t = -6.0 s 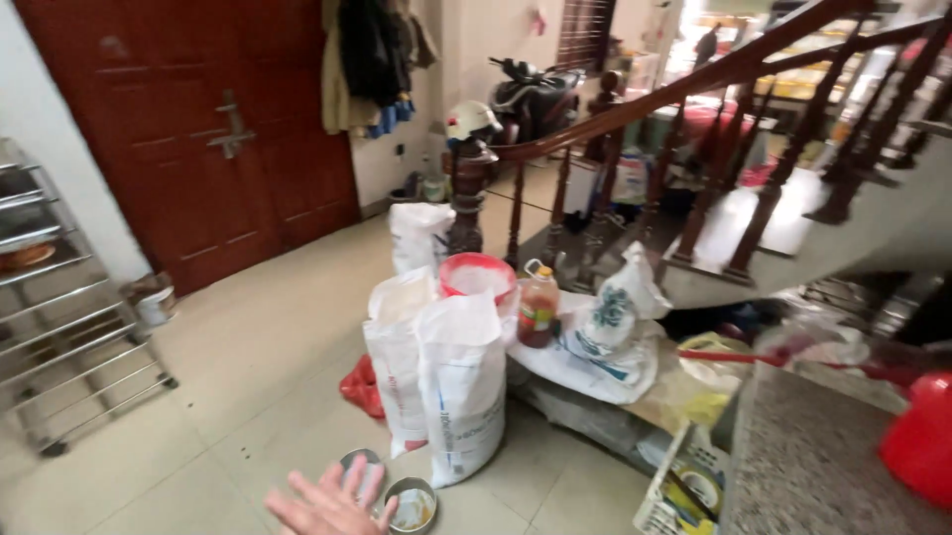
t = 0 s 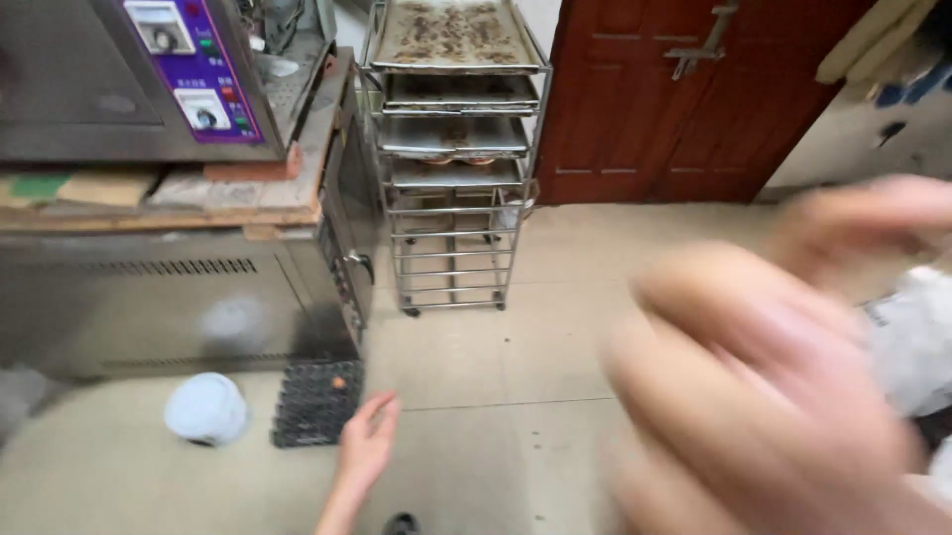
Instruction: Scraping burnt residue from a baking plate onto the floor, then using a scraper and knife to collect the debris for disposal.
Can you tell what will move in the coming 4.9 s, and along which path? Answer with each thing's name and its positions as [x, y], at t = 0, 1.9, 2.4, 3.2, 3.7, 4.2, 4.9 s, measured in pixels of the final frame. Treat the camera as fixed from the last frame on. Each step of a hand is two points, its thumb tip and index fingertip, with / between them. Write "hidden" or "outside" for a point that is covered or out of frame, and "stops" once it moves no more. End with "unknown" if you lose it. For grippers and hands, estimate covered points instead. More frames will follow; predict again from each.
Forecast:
metal baking tray with burnt residue: [454, 33] hidden hidden outside outside outside outside

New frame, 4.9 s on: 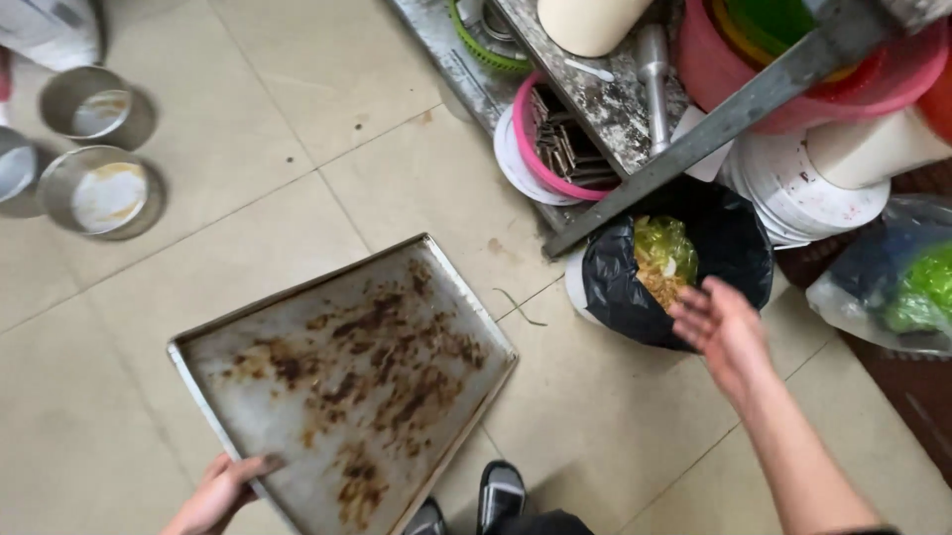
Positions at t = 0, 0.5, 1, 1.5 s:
metal baking tray with burnt residue: [357, 389] [367, 340] [387, 374] [387, 374]
white plastic scraper: [702, 146] [744, 123] [591, 283] [437, 444]
left hand: [276, 460]/[288, 448] [265, 381]/[262, 390] [193, 451]/[174, 454] [430, 450]/[423, 441]
right hand: [715, 287]/[704, 280] [747, 130]/[740, 127] [623, 318]/[623, 320] [445, 439]/[440, 434]

